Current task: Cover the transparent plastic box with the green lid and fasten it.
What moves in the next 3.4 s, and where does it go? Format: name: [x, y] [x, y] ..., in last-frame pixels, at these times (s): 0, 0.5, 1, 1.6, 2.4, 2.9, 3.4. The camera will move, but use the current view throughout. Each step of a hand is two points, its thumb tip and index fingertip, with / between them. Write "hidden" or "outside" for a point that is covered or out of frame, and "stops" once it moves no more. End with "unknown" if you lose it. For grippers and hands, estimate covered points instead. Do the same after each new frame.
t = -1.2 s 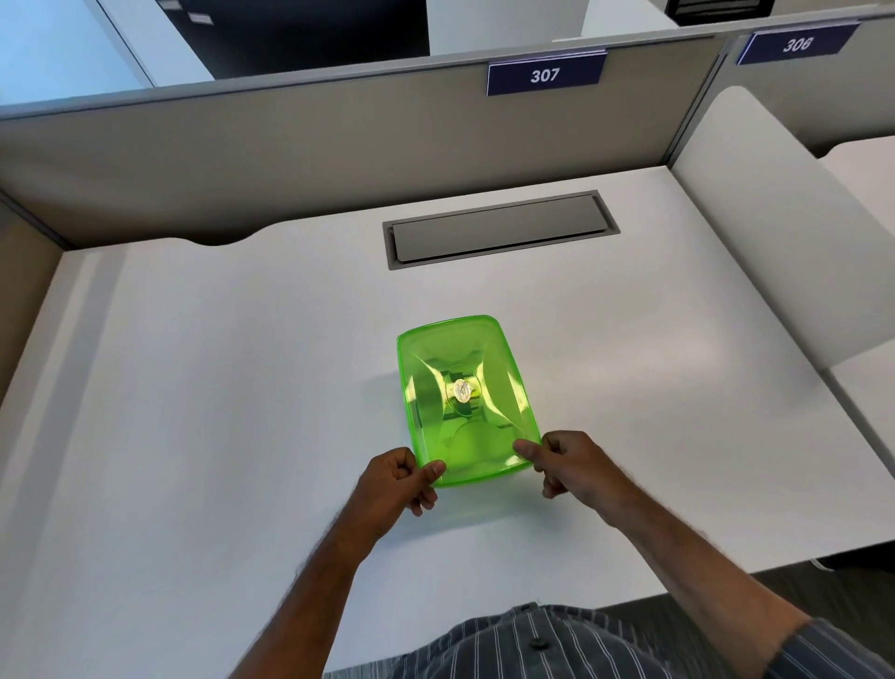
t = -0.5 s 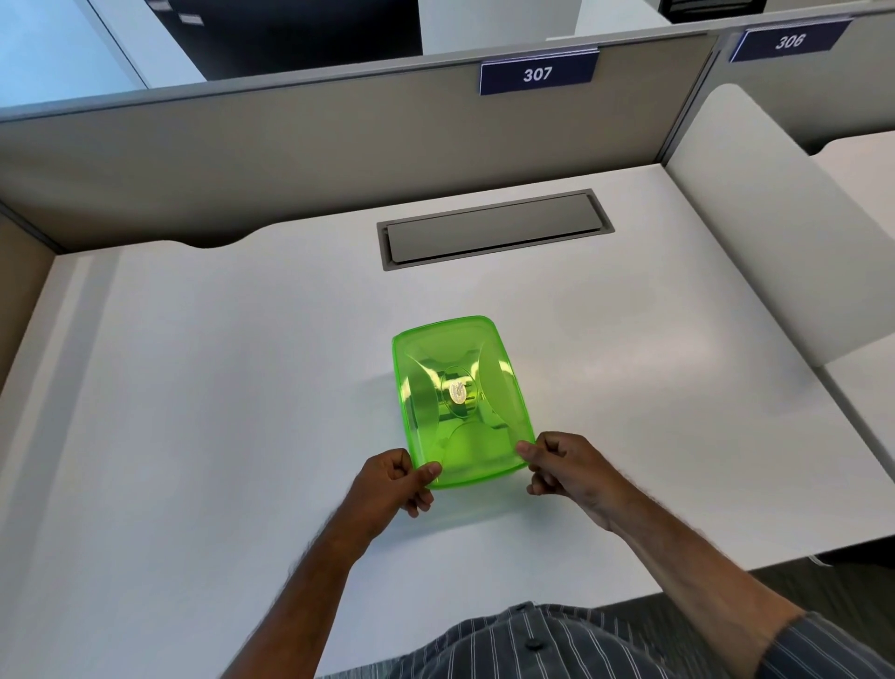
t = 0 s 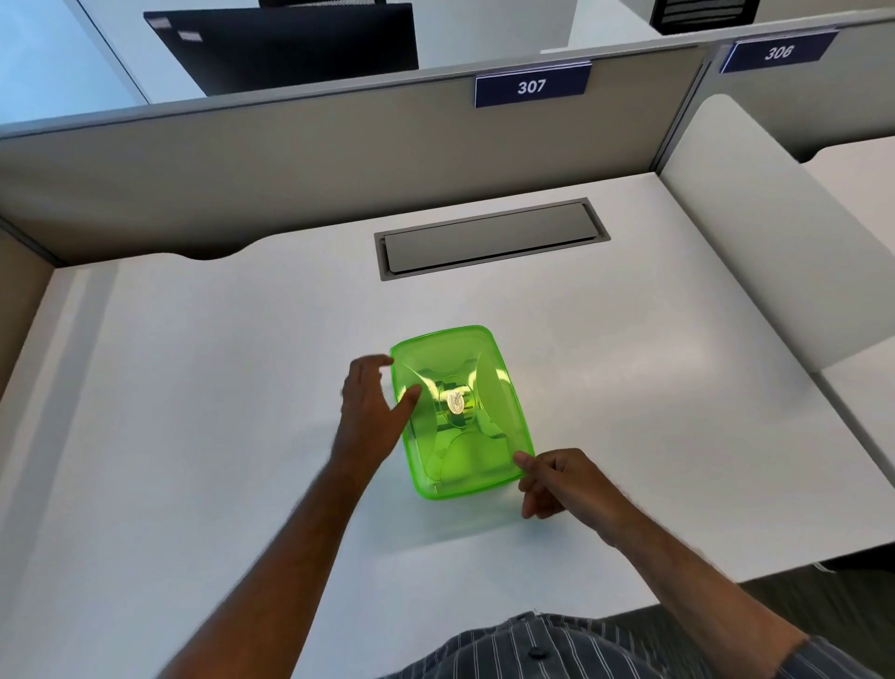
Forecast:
transparent plastic box with green lid: [460, 410] [464, 412] [464, 429] [479, 431] [462, 351] [451, 294] [446, 270]
left hand: [415, 389]/[391, 363] [432, 359]/[415, 336] [400, 414]/[383, 409] [415, 445]/[390, 438] [404, 363]/[383, 360] [391, 309]/[378, 303] [391, 296]/[371, 280]
right hand: [514, 459]/[521, 491] [524, 458]/[525, 480] [542, 431]/[549, 429] [551, 408]/[548, 396] [525, 331]/[524, 322] [514, 286]/[502, 268] [510, 265]/[508, 251]

